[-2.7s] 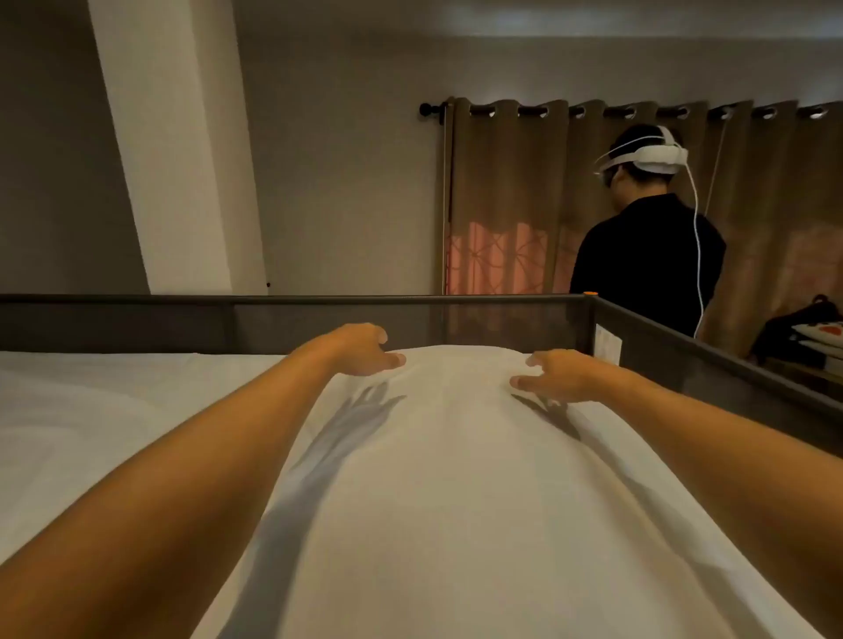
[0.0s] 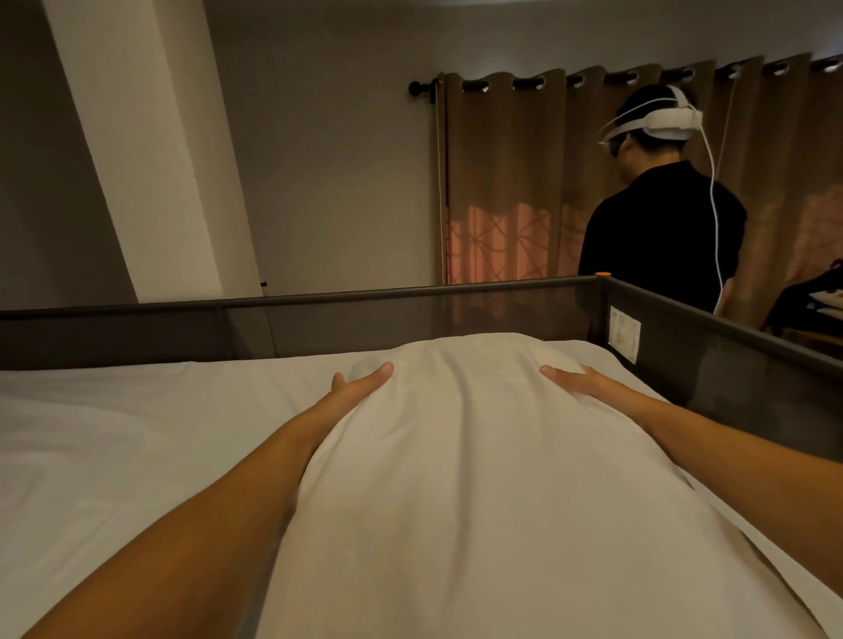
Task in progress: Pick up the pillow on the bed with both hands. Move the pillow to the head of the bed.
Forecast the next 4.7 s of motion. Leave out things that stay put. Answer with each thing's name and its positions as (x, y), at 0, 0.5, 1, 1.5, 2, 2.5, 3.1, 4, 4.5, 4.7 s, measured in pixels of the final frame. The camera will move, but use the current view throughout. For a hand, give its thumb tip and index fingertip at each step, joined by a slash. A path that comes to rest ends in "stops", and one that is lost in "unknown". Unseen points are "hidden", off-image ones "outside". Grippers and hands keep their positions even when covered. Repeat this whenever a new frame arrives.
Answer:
white pillow: (494, 474) (472, 453) (441, 399) (231, 336) hidden hidden hidden hidden hidden hidden
left hand: (389, 364)/(343, 374) (384, 334)/(366, 296) (365, 280)/(356, 216) (85, 100)/outside unknown
right hand: (534, 366)/(553, 362) (523, 328)/(529, 287) (501, 276)/(516, 211) (344, 117)/(377, 24) unknown

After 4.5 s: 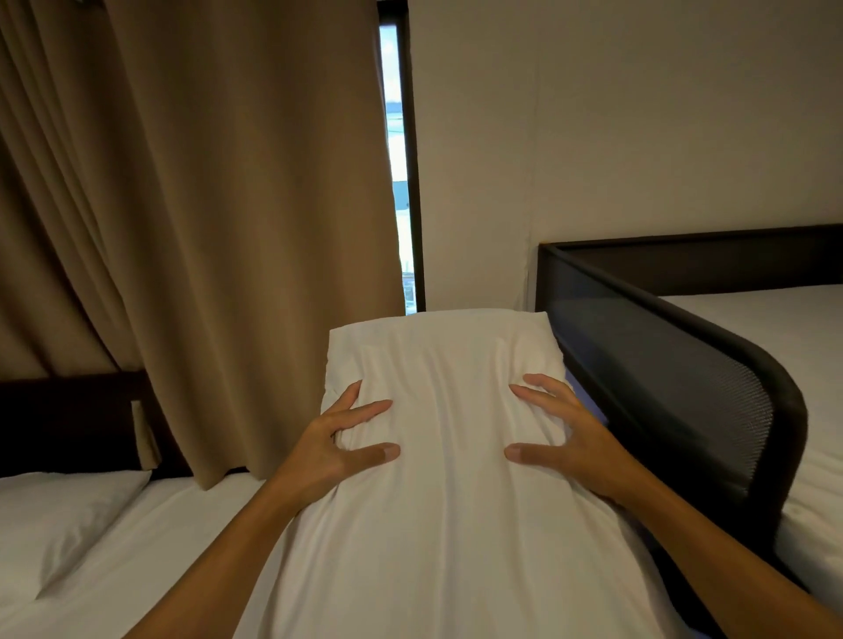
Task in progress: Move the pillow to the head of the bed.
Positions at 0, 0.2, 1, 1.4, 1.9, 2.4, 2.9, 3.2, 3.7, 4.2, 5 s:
white pillow: (454, 507) (439, 455) (434, 359) (459, 340) (483, 317) (493, 286) (520, 256) (560, 245) (603, 247) (634, 219) (695, 216)
left hand: (396, 448)/(393, 396) (382, 390)/(381, 350) (389, 296)/(391, 271) (418, 279)/(419, 255) (445, 258)/(448, 235) (458, 235)/(462, 215) (492, 199)/(502, 180) (534, 187)/(551, 170) (583, 178)/(601, 172) (626, 142)/(641, 135) (699, 144)/(720, 135)
right hand: (508, 446)/(516, 381) (481, 390)/(488, 338) (459, 299)/(467, 264) (487, 283)/(493, 248) (516, 259)/(524, 226) (518, 235)/(531, 205) (555, 192)/(570, 164) (603, 174)/(620, 149) (651, 178)/(675, 166) (695, 136)/(731, 121) (756, 131)/(794, 117)

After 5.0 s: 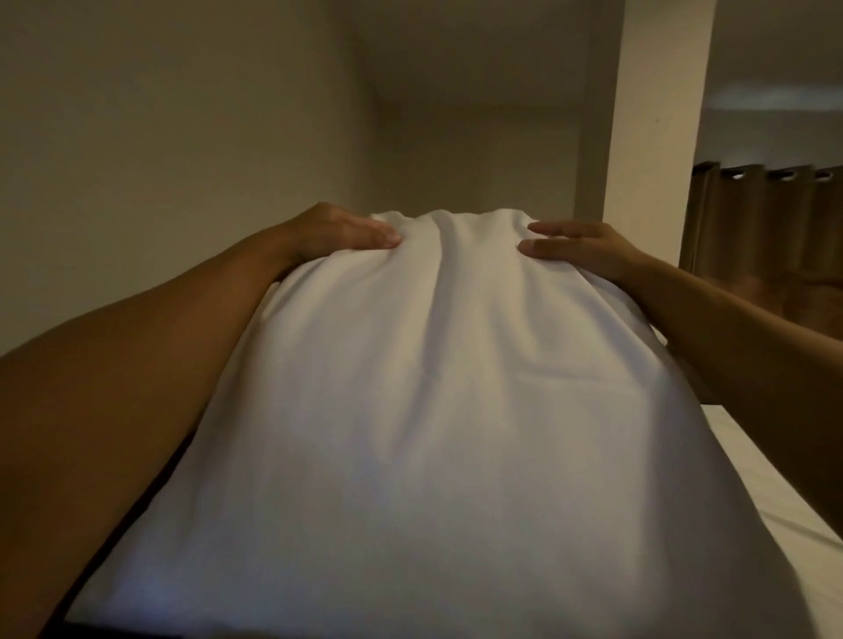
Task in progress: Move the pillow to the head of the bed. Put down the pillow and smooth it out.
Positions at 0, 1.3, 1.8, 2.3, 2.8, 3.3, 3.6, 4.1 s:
white pillow: (448, 389) (413, 485) (395, 480) (393, 488) (395, 478) stops
left hand: (399, 245)/(398, 232) (381, 398)/(381, 389) (372, 383)/(370, 379) (361, 410)/(360, 403) (348, 377)/(338, 373) (382, 394)/(383, 388) (343, 398)/(331, 401) (389, 412)/(395, 400)
right hand: (522, 241)/(524, 228) (461, 398)/(470, 388) (446, 390)/(456, 383) (448, 411)/(456, 402) (458, 390)/(475, 387) (428, 400)/(434, 397) (470, 412)/(486, 413) (414, 416)/(420, 404)

